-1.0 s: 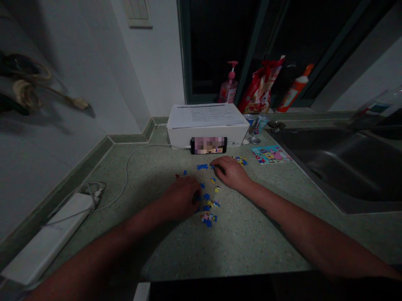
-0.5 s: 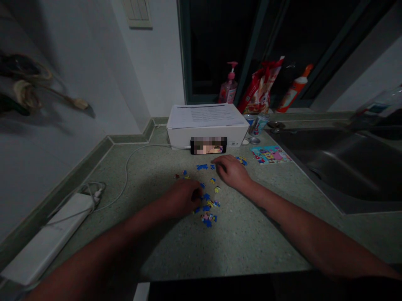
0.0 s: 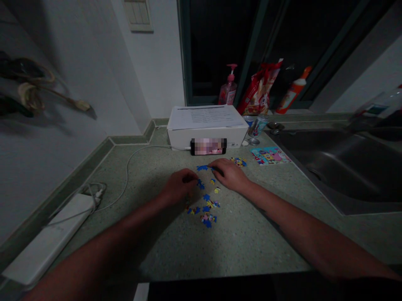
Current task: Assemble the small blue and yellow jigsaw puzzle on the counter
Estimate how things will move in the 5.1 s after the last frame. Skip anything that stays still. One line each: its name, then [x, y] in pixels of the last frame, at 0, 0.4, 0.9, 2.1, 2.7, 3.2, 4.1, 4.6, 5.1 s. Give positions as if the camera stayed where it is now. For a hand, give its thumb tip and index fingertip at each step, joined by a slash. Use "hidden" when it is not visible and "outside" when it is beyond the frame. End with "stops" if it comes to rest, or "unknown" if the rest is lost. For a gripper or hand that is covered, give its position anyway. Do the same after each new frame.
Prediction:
left hand: [197, 180]/[198, 182] [197, 180]/[197, 180] [196, 180]/[198, 180] [194, 180]/[196, 180] [193, 178]/[194, 180] [191, 179]/[195, 181] [197, 182]/[199, 182] [198, 178]/[201, 174] [205, 185]/[207, 176]
right hand: [215, 171]/[208, 168] [217, 173]/[209, 169] [219, 174]/[208, 170] [208, 183]/[203, 184] [206, 190]/[203, 188] [206, 190]/[204, 187] [205, 184]/[200, 183] [210, 172]/[206, 173] [211, 168]/[208, 169]

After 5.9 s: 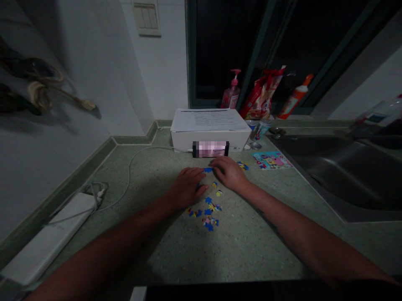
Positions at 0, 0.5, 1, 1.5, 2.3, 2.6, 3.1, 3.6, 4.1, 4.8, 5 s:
left hand: [205, 186]/[207, 177] [200, 178]/[203, 172] [197, 178]/[200, 169] [197, 180]/[202, 170] [199, 181]/[203, 171] [199, 182]/[203, 171] [200, 182]/[206, 172] [199, 182]/[204, 172] [199, 181]/[204, 172] [197, 180]/[201, 174] [197, 179]/[200, 175]
right hand: [215, 168]/[209, 168] [220, 171]/[213, 171] [220, 174]/[216, 171] [220, 175]/[218, 174] [221, 173]/[218, 170] [219, 171]/[217, 169] stops

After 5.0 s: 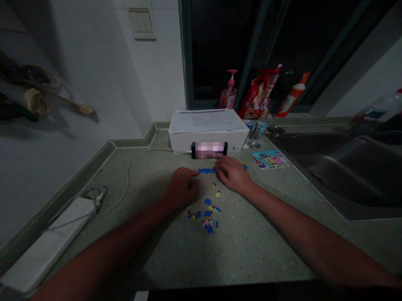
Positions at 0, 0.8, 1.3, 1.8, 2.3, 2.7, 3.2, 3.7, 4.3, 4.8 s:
left hand: [196, 181]/[199, 177] [192, 179]/[196, 181] [192, 181]/[197, 181] [191, 180]/[197, 180] [192, 181]/[198, 181] [191, 180]/[196, 180] [192, 183]/[198, 182] [192, 184]/[198, 183] [192, 184]/[198, 183] [188, 179]/[191, 181]

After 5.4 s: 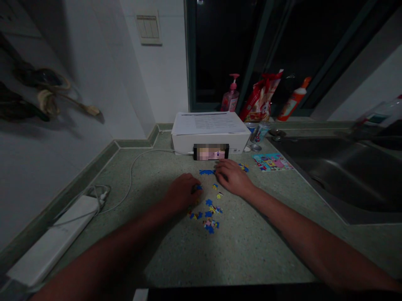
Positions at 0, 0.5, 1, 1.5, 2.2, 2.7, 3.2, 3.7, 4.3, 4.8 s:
small blue jigsaw piece: [199, 188] [199, 187] [204, 185] [204, 184] [204, 181] [193, 171] [196, 171] stops
left hand: [198, 190]/[199, 187] [197, 190]/[201, 188] [199, 184]/[201, 181] [200, 184]/[201, 182] [198, 185]/[202, 184] [191, 173]/[193, 172] [192, 172]/[195, 169] [193, 174]/[197, 173] [193, 174]/[197, 173] [189, 172]/[198, 163]
right hand: [218, 174]/[215, 176] [218, 174]/[214, 175] [206, 187]/[200, 183] [207, 187]/[202, 183] [208, 184]/[203, 179] [221, 171]/[218, 170] stops

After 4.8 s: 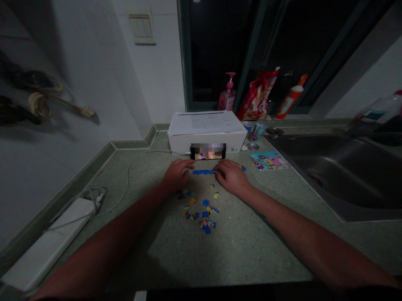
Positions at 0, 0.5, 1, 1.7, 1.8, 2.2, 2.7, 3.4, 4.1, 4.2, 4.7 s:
blue patterned jigsaw piece: [185, 191] [185, 191] [185, 191] [186, 192] [186, 192] [188, 194] [195, 189] [202, 187] stops
left hand: [187, 173]/[196, 163] [181, 163]/[184, 162] [191, 192]/[197, 192] [187, 195]/[191, 197] [187, 195]/[191, 196] [187, 195]/[191, 196] [195, 191]/[197, 193] [197, 194]/[200, 194] stops
right hand: [217, 172]/[213, 172] [217, 172]/[214, 172] [217, 172]/[214, 172] [217, 172]/[213, 172] [217, 172]/[213, 171] [213, 175]/[208, 173] [202, 191]/[200, 192] [203, 186]/[204, 188] [204, 186]/[200, 187] [203, 187]/[200, 186] [202, 189]/[198, 185]

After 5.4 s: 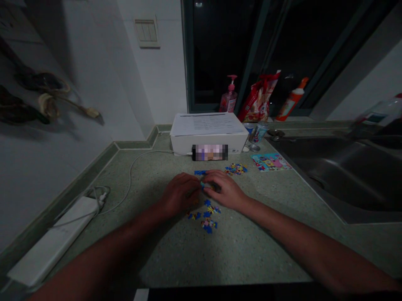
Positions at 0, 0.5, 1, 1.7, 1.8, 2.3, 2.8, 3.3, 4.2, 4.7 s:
blue patterned jigsaw piece: [203, 185] [203, 185] [191, 177] [191, 176] [191, 176] [191, 176] [189, 175] [194, 177] [206, 180] [205, 184]
left hand: [198, 190]/[202, 191] [198, 189]/[202, 189] [189, 179]/[193, 178] [191, 179]/[195, 178] [191, 179]/[195, 179] [191, 178]/[195, 179] [192, 173]/[195, 176] [197, 184]/[201, 185] [200, 184]/[205, 185] [198, 184]/[204, 188]
right hand: [204, 189]/[202, 186] [205, 188]/[201, 185] [217, 173]/[214, 173] [215, 173]/[213, 173] [216, 173]/[214, 174] [215, 173]/[213, 174] [214, 175]/[209, 174] [206, 186]/[201, 184] [207, 182]/[206, 181] [208, 185]/[205, 183]

